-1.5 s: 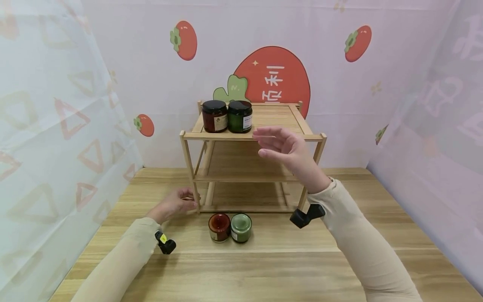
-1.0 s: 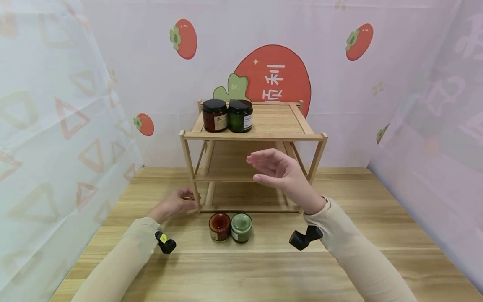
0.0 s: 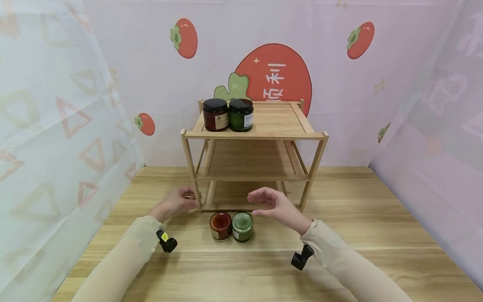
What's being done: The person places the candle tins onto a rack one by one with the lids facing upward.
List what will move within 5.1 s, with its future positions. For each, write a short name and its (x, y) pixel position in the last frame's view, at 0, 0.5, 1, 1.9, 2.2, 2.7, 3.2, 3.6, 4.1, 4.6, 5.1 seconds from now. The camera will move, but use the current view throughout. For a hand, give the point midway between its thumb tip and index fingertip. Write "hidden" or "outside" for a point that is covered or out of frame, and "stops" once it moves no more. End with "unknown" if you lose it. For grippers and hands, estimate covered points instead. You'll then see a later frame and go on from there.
green candle jar with black lid: (242, 226) (242, 226) (242, 226) (242, 226) (242, 226) (242, 226) (242, 226) (242, 226) (246, 216) (257, 199) (254, 208)
right hand: (251, 206) (249, 216) (248, 219) (245, 227) (244, 229) (242, 229) (242, 230) (242, 229) (244, 220) (252, 200) (253, 206)

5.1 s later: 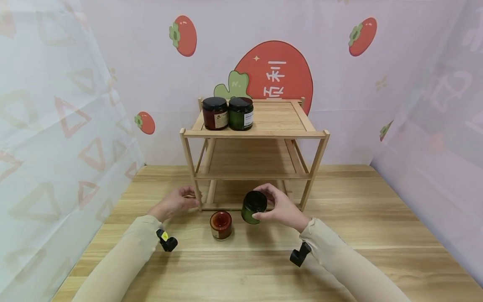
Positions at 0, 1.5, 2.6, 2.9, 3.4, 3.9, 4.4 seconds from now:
green candle jar with black lid: (254, 207) (272, 162) (285, 94) (285, 93) (276, 94) (272, 103) (270, 109)
right hand: (254, 205) (273, 155) (286, 84) (286, 83) (277, 83) (272, 92) (270, 99)

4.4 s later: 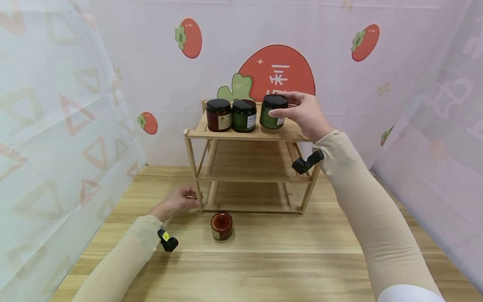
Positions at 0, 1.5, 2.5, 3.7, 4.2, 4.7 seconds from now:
right hand: (273, 101) (269, 106) (270, 106) (282, 95) (279, 107) (268, 136)

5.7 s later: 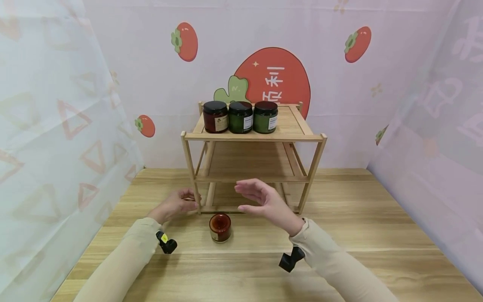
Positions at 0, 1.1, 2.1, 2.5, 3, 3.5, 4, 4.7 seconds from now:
right hand: (237, 197) (227, 218) (228, 223) (226, 226) (225, 227) (224, 228) stops

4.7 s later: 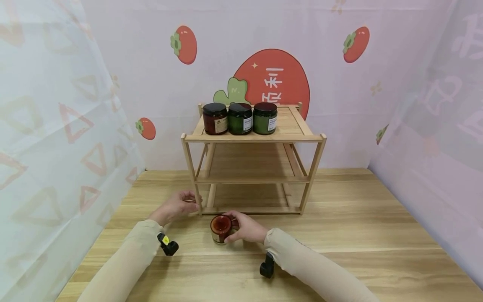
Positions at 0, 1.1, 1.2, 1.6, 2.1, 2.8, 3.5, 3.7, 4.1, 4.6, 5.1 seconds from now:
amber candle jar with silver lid: (221, 229) (221, 229) (221, 229) (225, 228) (236, 207) (248, 203) (254, 192) (258, 186) (270, 166) (288, 133) (299, 103)
right hand: (222, 230) (220, 232) (220, 232) (223, 232) (234, 208) (247, 198) (254, 189) (258, 181) (271, 159) (290, 125) (301, 94)

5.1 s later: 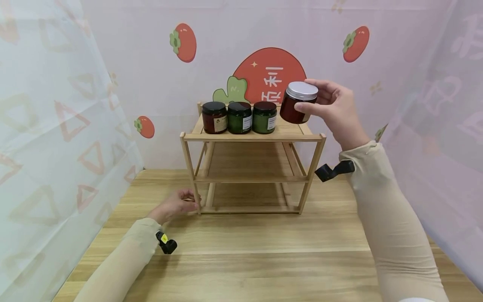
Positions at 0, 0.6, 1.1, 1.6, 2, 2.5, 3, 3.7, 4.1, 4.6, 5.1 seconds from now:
amber candle jar with silver lid: (299, 102) (299, 99) (293, 109) (290, 114) (289, 116) stops
right hand: (301, 94) (300, 91) (293, 100) (291, 106) (290, 108) (290, 110) (290, 110) (290, 111) (291, 101) (298, 97) (306, 104)

